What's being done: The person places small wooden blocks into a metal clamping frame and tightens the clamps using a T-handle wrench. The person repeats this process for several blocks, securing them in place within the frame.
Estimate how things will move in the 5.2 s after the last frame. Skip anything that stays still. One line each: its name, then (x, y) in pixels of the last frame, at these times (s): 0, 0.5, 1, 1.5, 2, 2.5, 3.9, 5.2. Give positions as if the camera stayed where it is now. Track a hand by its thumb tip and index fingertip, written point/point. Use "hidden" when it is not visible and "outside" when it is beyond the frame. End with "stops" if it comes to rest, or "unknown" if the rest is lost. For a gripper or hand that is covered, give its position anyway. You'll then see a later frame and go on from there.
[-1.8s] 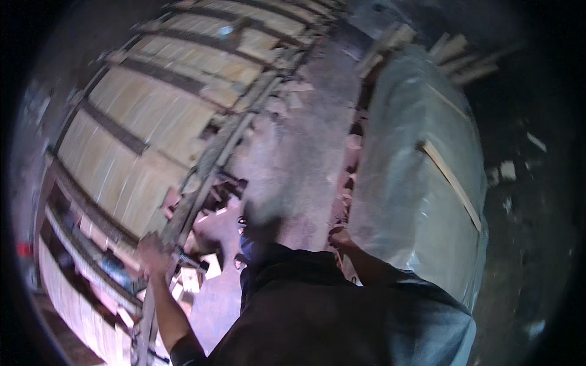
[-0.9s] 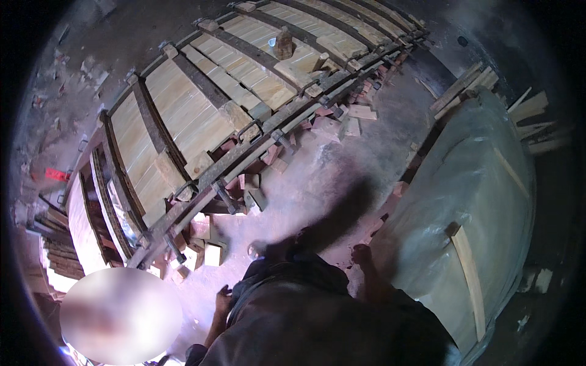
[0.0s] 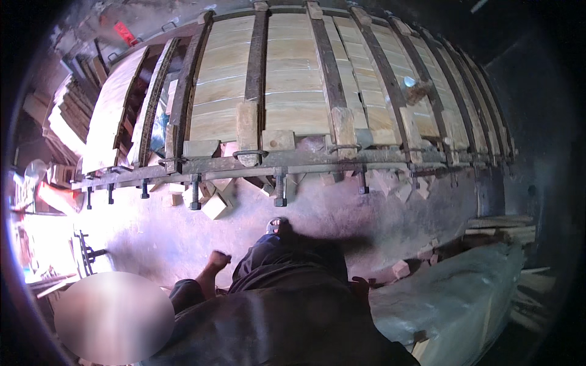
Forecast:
metal T-handle socket wrench: hidden (428, 174) (427, 181) (453, 192) (387, 220) (358, 215) (393, 201) (265, 230)
threaded hex-head clamp bolt: (363, 180) (363, 180) (363, 180) (363, 180) (363, 180) (363, 180) (374, 174) (364, 181)
left hand: (229, 260)/(225, 263) (265, 237)/(261, 239) (325, 288)/(319, 285) (332, 241)/(327, 232) (350, 245)/(351, 241) (317, 235)/(313, 232) (431, 215)/(431, 202) (212, 226)/(213, 227)
right hand: (346, 281)/(348, 275) (426, 199)/(424, 197) (438, 174)/(436, 172) (457, 191)/(454, 185) (392, 223)/(388, 213) (360, 218)/(358, 209) (400, 221)/(395, 217) (280, 224)/(284, 220)

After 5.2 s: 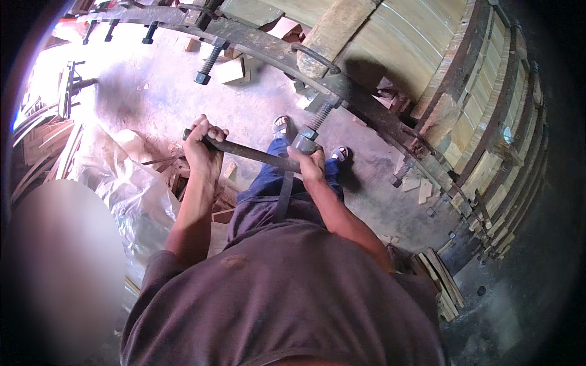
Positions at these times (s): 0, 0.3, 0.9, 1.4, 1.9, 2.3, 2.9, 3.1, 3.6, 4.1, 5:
metal T-handle socket wrench: (270, 158) (271, 146) (276, 165) (334, 196) (325, 178) (297, 166) (291, 177) (337, 187) (206, 127) (177, 112) (166, 98)
threaded hex-head clamp bolt: (320, 118) (321, 118) (332, 127) (364, 150) (352, 131) (316, 119) stops
left hand: (205, 121)/(206, 122) (213, 107)/(218, 113) (270, 165)/(261, 168) (345, 221)/(353, 212) (349, 214)/(349, 206) (352, 202)/(356, 192) (340, 194)/(343, 188) (325, 194)/(322, 189) (214, 119)/(213, 135) (129, 98)/(138, 98) (126, 75)/(124, 86)
right hand: (290, 151)/(296, 147) (292, 143)/(312, 144) (279, 134)/(273, 129) (350, 193)/(339, 194) (381, 208)/(376, 195) (366, 192)/(366, 186) (357, 180)/(355, 178) (369, 196)/(364, 177) (250, 145)/(247, 134) (192, 105)/(216, 106) (195, 88)/(210, 75)

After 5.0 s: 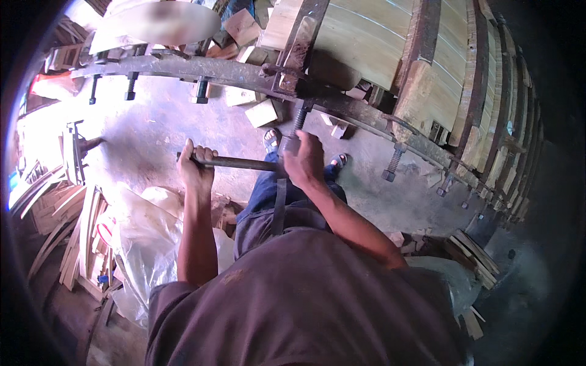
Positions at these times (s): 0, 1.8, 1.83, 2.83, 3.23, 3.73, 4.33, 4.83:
metal T-handle socket wrench: (256, 165) (279, 167) (279, 167) (305, 173) (286, 182) (265, 160) (256, 153) (304, 174)
threaded hex-head clamp bolt: (300, 119) (293, 130) (293, 130) (297, 127) (297, 127) (297, 127) (304, 120) (333, 147)
left hand: (189, 141)/(194, 155) (272, 162)/(273, 163) (274, 163)/(275, 165) (256, 164)/(253, 155) (222, 174)/(224, 180) (180, 132)/(191, 142) (177, 132)/(184, 142) (324, 185)/(313, 197)
right hand: (286, 151)/(297, 136) (303, 149)/(300, 159) (301, 147)/(298, 158) (310, 169)/(312, 153) (305, 167)/(292, 156) (294, 160)/(272, 164) (227, 162)/(224, 152) (275, 183)/(271, 173)

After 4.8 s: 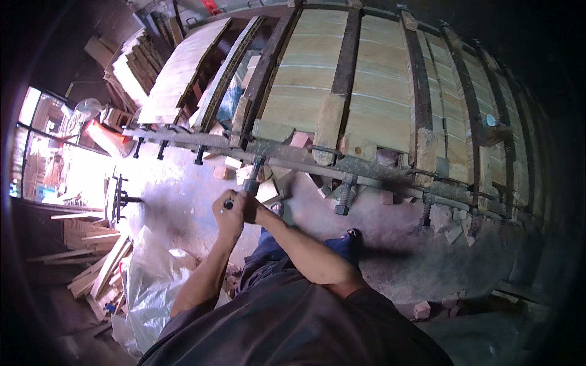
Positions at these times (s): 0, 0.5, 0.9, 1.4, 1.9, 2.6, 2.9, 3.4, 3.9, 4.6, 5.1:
metal T-handle socket wrench: (244, 196) (237, 189) (230, 188) (272, 225) (259, 216) (264, 218) (231, 208) (240, 217) (242, 215) (239, 206) (238, 203)
threaded hex-head clamp bolt: (255, 170) (227, 158) (209, 138) (256, 169) (258, 172) (258, 172) (258, 172) (258, 172) (258, 172) (263, 174) (256, 171)
left hand: (243, 192)/(239, 204) (267, 223)/(271, 211) (262, 228)/(269, 224) (316, 236)/(317, 234) (303, 225)/(302, 223) (268, 208)/(263, 213) (214, 186)/(215, 198) (206, 200)/(209, 201) (197, 201)/(198, 203) (183, 183)/(183, 190) (181, 175)/(186, 186)
right hand: (231, 209)/(230, 202) (242, 189)/(243, 180) (240, 192)/(239, 184) (350, 233)/(347, 232) (323, 222)/(319, 225) (295, 228)/(292, 230) (250, 205)/(257, 205) (246, 205)/(264, 207) (254, 209)/(267, 205) (206, 205)/(206, 199) (210, 205)/(206, 196)

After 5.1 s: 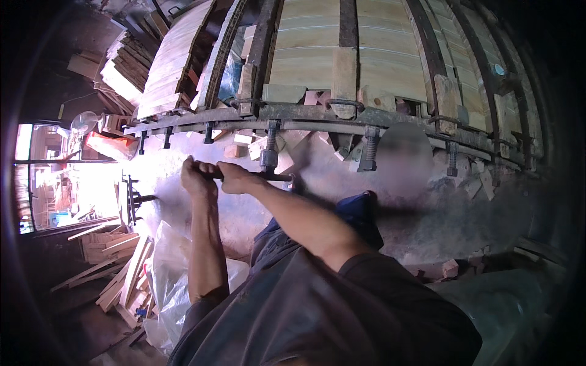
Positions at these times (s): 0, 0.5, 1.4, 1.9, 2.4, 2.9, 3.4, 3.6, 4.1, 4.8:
metal T-handle socket wrench: (256, 176) (247, 179) (337, 187) (338, 185) (349, 181) (375, 182) (419, 185) (403, 185) (410, 199) (446, 200)
threaded hex-head clamp bolt: (369, 152) (369, 152) (369, 152) (369, 152) (374, 151) (388, 142) (392, 147) (379, 148) (375, 152) (375, 152)
left hand: (191, 157)/(198, 167) (197, 168)/(196, 176) (274, 167)/(275, 176) (289, 179)/(279, 192) (279, 173)/(284, 182) (298, 166)/(305, 182) (405, 193)/(403, 192) (405, 191)/(404, 193) (425, 195)/(422, 198) (399, 190)/(399, 188)
right hand: (226, 183)/(221, 175) (283, 195)/(282, 196) (372, 191)/(369, 186) (362, 194)/(359, 192) (311, 201)/(308, 201) (326, 201)/(318, 197) (370, 209)/(364, 199) (371, 206)/(367, 197) (414, 215)/(403, 218) (442, 198)/(439, 193)

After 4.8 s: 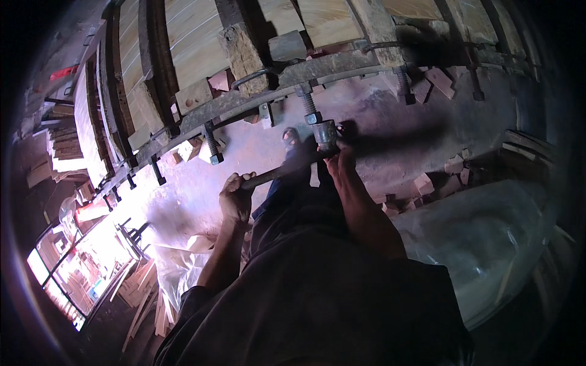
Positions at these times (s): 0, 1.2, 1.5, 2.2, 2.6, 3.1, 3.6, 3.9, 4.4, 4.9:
metal T-handle socket wrench: (293, 167) (299, 157) (301, 155) (333, 152) (340, 142) (337, 151) (345, 147) (329, 138) stops
wooden-handled hatchet: hidden hidden hidden (421, 29) (421, 29) (424, 28) outside hidden outside outside
left hand: (238, 177)/(239, 174) (247, 167)/(249, 184) (243, 173)/(246, 186) (402, 164)/(404, 157) (384, 175)/(371, 139) (360, 176)/(362, 147) (298, 151)/(304, 128) (164, 95)/(149, 88) (154, 74)/(134, 76) (150, 79)/(143, 78)
right hand: (335, 138)/(333, 133) (274, 166)/(273, 162) (269, 182)/(265, 180) (356, 153)/(344, 144) (433, 95)/(423, 95) (429, 16)/(417, 20) outside unknown

